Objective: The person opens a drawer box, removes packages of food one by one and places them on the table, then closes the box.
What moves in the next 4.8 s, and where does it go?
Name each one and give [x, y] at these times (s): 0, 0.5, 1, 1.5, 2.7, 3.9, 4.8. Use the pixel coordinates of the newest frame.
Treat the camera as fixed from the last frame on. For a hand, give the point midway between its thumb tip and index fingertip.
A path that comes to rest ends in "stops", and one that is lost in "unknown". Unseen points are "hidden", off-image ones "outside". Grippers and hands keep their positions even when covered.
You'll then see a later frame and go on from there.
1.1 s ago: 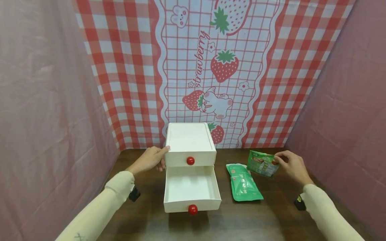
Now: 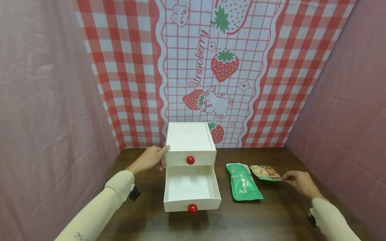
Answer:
right hand: [285, 180] [285, 188] [286, 189] [284, 185] [264, 176] [248, 181] [240, 187]

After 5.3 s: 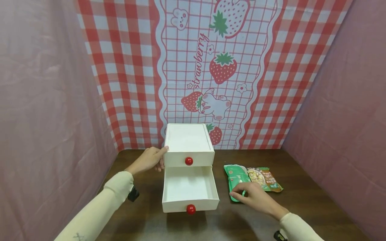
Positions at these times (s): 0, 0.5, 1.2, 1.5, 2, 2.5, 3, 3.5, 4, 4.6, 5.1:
right hand: [233, 194] [230, 199] [222, 207] [219, 209] [216, 213] [208, 216] [201, 217] [196, 218] [194, 214] [192, 211] [192, 207]

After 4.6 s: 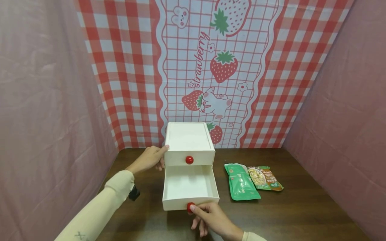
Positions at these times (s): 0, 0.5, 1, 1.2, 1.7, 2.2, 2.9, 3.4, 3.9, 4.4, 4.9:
white drawer with red knob: [191, 190] [190, 188] [190, 186] [190, 185] [190, 182] [189, 180] [189, 177] [189, 175] [189, 173] stops
right hand: [193, 210] [192, 206] [193, 201] [193, 199] [191, 194] [191, 190] [191, 183] [191, 180] [191, 177] stops

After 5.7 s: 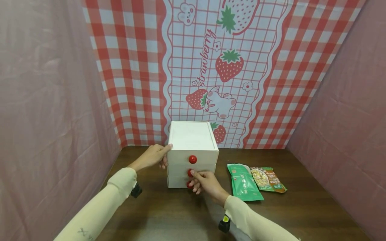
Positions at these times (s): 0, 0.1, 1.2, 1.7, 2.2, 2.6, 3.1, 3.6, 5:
white drawer with red knob: [186, 183] [186, 183] [186, 183] [186, 183] [186, 183] [186, 183] [188, 183] [187, 183] [191, 192]
right hand: [194, 175] [194, 175] [194, 184] [195, 185] [194, 186] [193, 185] [193, 185] [193, 187] [193, 200]

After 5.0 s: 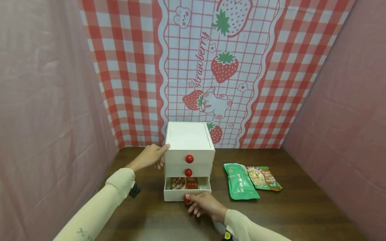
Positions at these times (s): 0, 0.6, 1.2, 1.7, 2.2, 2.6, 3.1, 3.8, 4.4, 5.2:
white drawer with red knob: [188, 190] [188, 192] [188, 195] [188, 197] stops
right hand: [190, 199] [190, 203] [190, 207] [190, 211] [190, 213] [191, 214] [192, 219] [196, 200] [198, 194] [199, 202]

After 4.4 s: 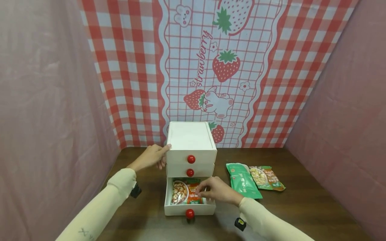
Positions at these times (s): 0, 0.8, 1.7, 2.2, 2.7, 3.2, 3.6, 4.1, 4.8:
right hand: [200, 194] [201, 202] [201, 201] [198, 196] [198, 189] [198, 187] [200, 184] [202, 182] [205, 179]

